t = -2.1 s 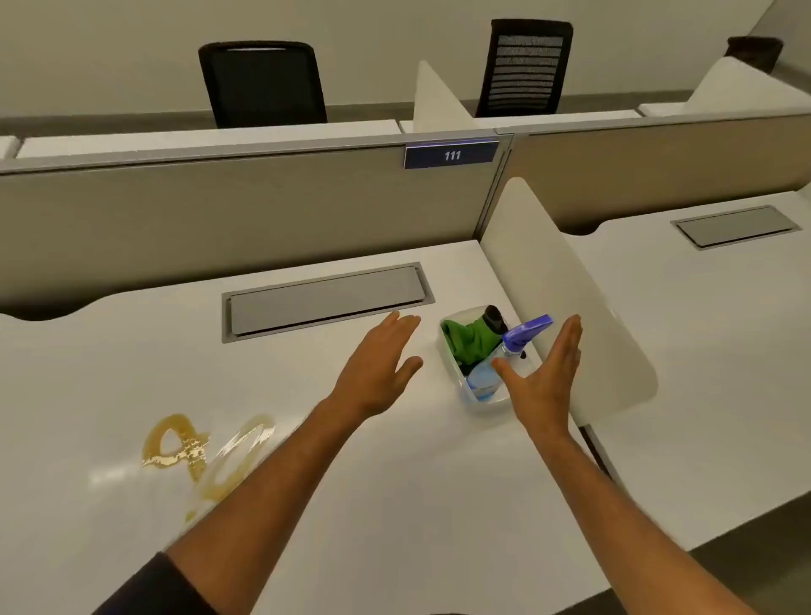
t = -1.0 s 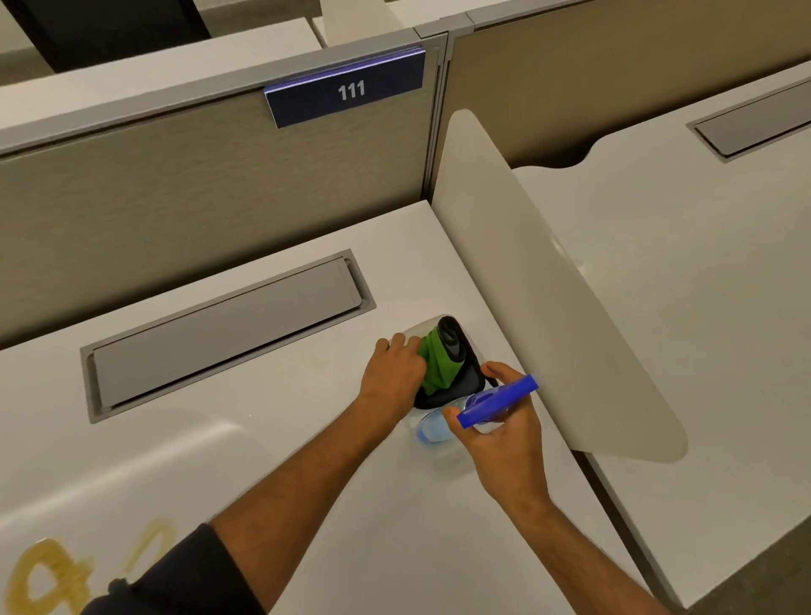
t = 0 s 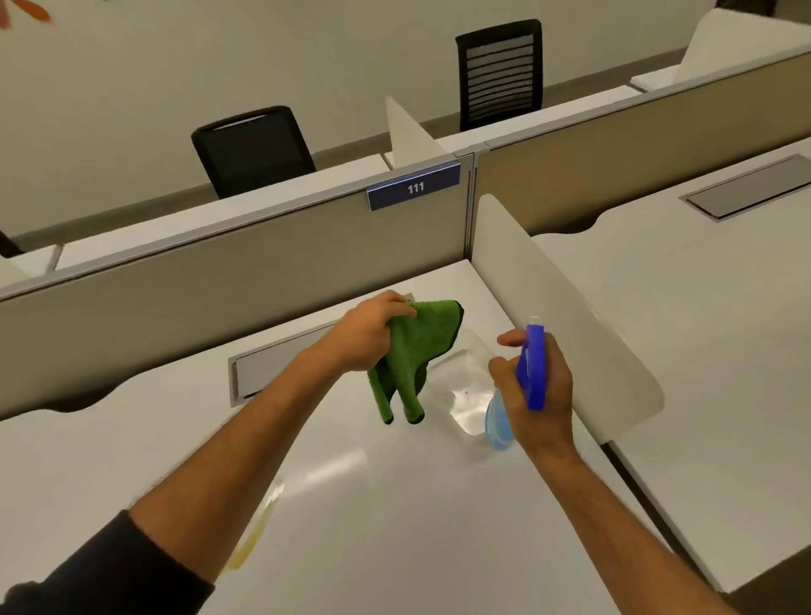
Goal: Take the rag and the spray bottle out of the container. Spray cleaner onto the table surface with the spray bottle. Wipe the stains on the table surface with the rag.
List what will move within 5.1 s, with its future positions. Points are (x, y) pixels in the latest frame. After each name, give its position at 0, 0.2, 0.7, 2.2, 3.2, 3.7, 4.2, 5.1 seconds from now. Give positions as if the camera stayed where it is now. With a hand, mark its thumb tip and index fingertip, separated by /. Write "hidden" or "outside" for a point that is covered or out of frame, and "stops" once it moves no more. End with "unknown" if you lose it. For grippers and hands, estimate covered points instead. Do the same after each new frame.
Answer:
green and grey rag: (416, 345) (373, 341) (229, 379) (152, 506) (142, 485) (211, 517) (196, 474) (214, 460)
blue spray bottle: (516, 396) (475, 455) (393, 544) (403, 527) (422, 528) stops
left hand: (383, 326)/(413, 315) (339, 342)/(361, 311) (197, 373)/(228, 326) (130, 491)/(172, 452) (113, 495)/(139, 477) (115, 553)/(132, 516) (125, 564)/(114, 525) (117, 566)/(112, 526)
right hand: (494, 360)/(508, 340) (448, 391)/(448, 387) (334, 475)/(342, 505) (340, 529)/(387, 485) (205, 470)/(193, 451) (201, 557)/(232, 493) (170, 508)/(198, 461) (191, 489)/(214, 447)

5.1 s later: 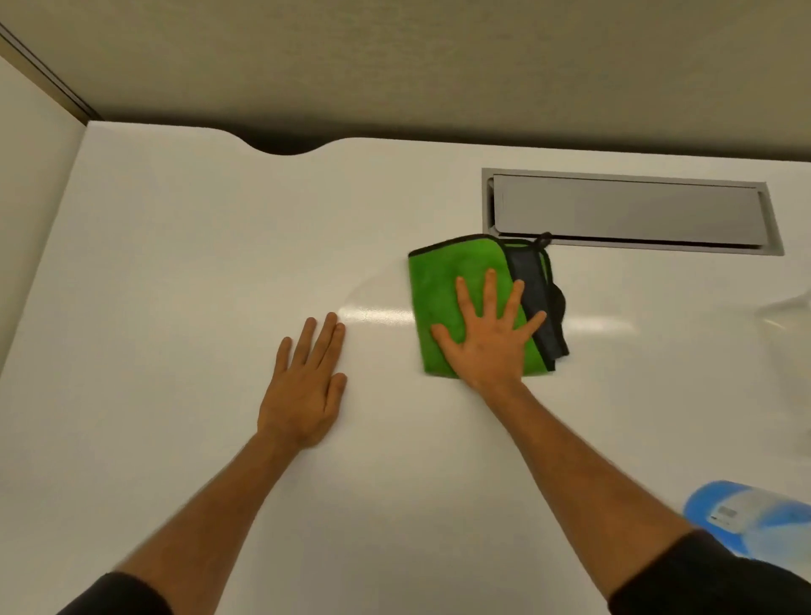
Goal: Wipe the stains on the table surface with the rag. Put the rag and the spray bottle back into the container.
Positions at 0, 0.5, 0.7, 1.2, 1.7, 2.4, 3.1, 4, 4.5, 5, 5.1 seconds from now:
green and grey rag: (484, 304) (514, 512) (603, 452) (536, 512) outside outside hidden hidden hidden outside outside
left hand: (337, 374)/(334, 327) (335, 373)/(337, 327) (335, 373)/(336, 328) (336, 374)/(336, 329) (403, 494)/(351, 471) (457, 482)/(422, 417) (702, 490)/(628, 375) outside outside outside outside
right hand: (437, 325)/(465, 283) (447, 550)/(443, 471) (534, 478)/(547, 413) (412, 477)/(430, 406) (493, 467)/(534, 412) (630, 560)/(609, 465) outside outside outside outside outside

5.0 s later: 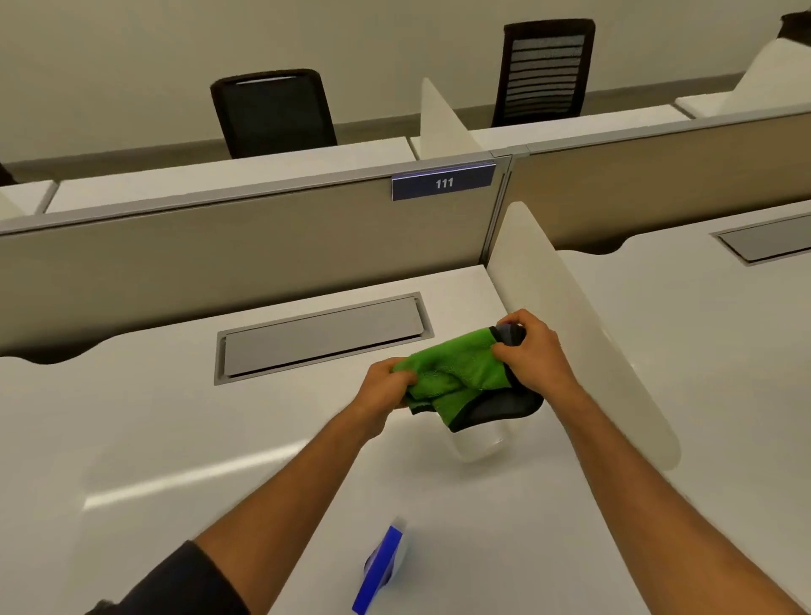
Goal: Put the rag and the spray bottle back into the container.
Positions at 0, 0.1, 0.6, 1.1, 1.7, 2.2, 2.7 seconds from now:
green and grey rag: (466, 378) (467, 368) (457, 348) (464, 355) (481, 452) stops
blue spray bottle: (380, 568) (380, 568) (380, 568) (380, 568) (380, 568) (389, 547) (497, 395)
left hand: (410, 386)/(422, 377) (416, 385)/(426, 374) (438, 377)/(426, 361) (438, 374)/(423, 348) (367, 584)/(373, 506) (405, 585)/(400, 540) (493, 429)/(490, 394)
right hand: (497, 349)/(499, 330) (494, 350)/(495, 332) (471, 367)/(470, 359) (482, 370)/(487, 346) (425, 556)/(398, 477) (374, 580)/(386, 507) (503, 411)/(511, 373)

